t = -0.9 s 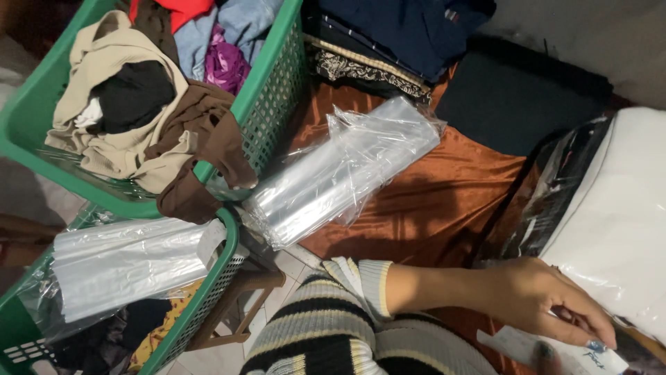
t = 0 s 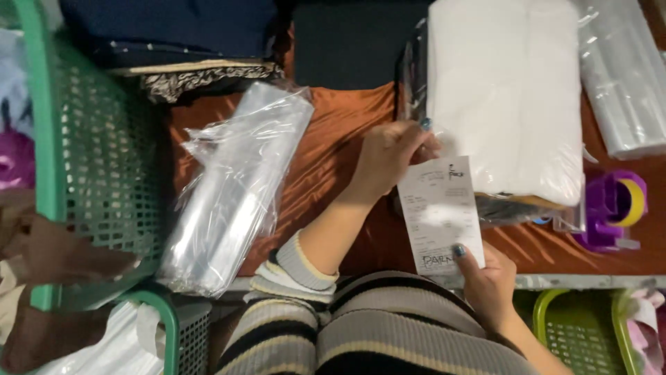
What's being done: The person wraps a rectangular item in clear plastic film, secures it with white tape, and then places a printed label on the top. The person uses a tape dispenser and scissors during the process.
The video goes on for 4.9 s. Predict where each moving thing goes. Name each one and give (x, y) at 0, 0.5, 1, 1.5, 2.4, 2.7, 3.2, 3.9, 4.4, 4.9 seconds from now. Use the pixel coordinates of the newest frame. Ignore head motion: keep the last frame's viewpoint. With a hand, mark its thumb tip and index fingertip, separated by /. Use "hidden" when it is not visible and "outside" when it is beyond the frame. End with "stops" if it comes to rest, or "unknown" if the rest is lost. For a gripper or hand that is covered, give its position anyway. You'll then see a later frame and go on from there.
printed paper receipt: (441, 216) (440, 208) (464, 198) (458, 195) (458, 192) (465, 190) (465, 214) (489, 188) (490, 149) (502, 139)
left hand: (426, 127)/(435, 147) (448, 121)/(461, 143) (514, 128)/(505, 131) (514, 120)/(506, 121) (512, 101)/(506, 100) (502, 91)/(503, 79) (519, 182)/(542, 156) (513, 186)/(555, 169) (506, 188)/(541, 177) (508, 188)/(541, 177)
right hand: (461, 248)/(456, 243) (459, 240)/(448, 231) (476, 233)/(463, 225) (470, 230)/(459, 228) (461, 228)/(451, 228) (476, 228)/(465, 222) (459, 228)/(452, 231) (633, 206)/(640, 191) (614, 233)/(614, 237) (492, 221)/(485, 223)

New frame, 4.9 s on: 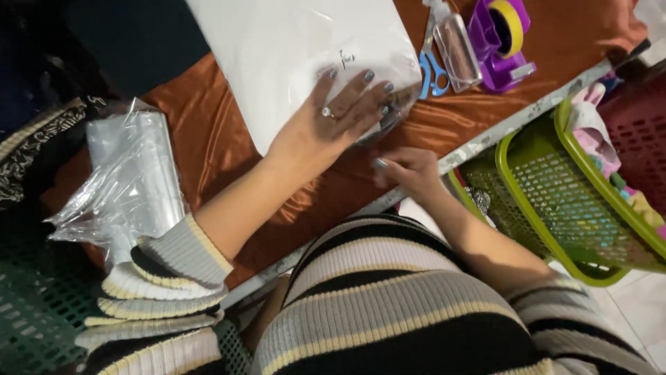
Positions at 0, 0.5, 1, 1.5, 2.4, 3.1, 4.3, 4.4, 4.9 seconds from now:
printed paper receipt: (352, 75) (350, 83) (346, 102) (444, 114) hidden (397, 105) stops
plastic-wrapped stack of folded clothes with white top: (307, 47) (307, 47) (312, 47) (355, 83) (337, 112) (316, 89) stops
left hand: (354, 133)/(377, 107) (349, 132)/(374, 102) (244, 78)/(239, 54) (327, 214)/(349, 192) (332, 98)/(330, 47) (267, 72)/(263, 27) (329, 67)/(330, 47) (334, 70)/(330, 51) (326, 82)/(336, 63)
right hand: (384, 161)/(381, 165) (365, 156)/(367, 174) (419, 54)/(404, 58) (465, 55)/(440, 62) (342, 117)/(357, 54) (371, 122)/(411, 49) (441, 59)/(372, 34) (440, 64)/(370, 38) (439, 64)/(368, 39)

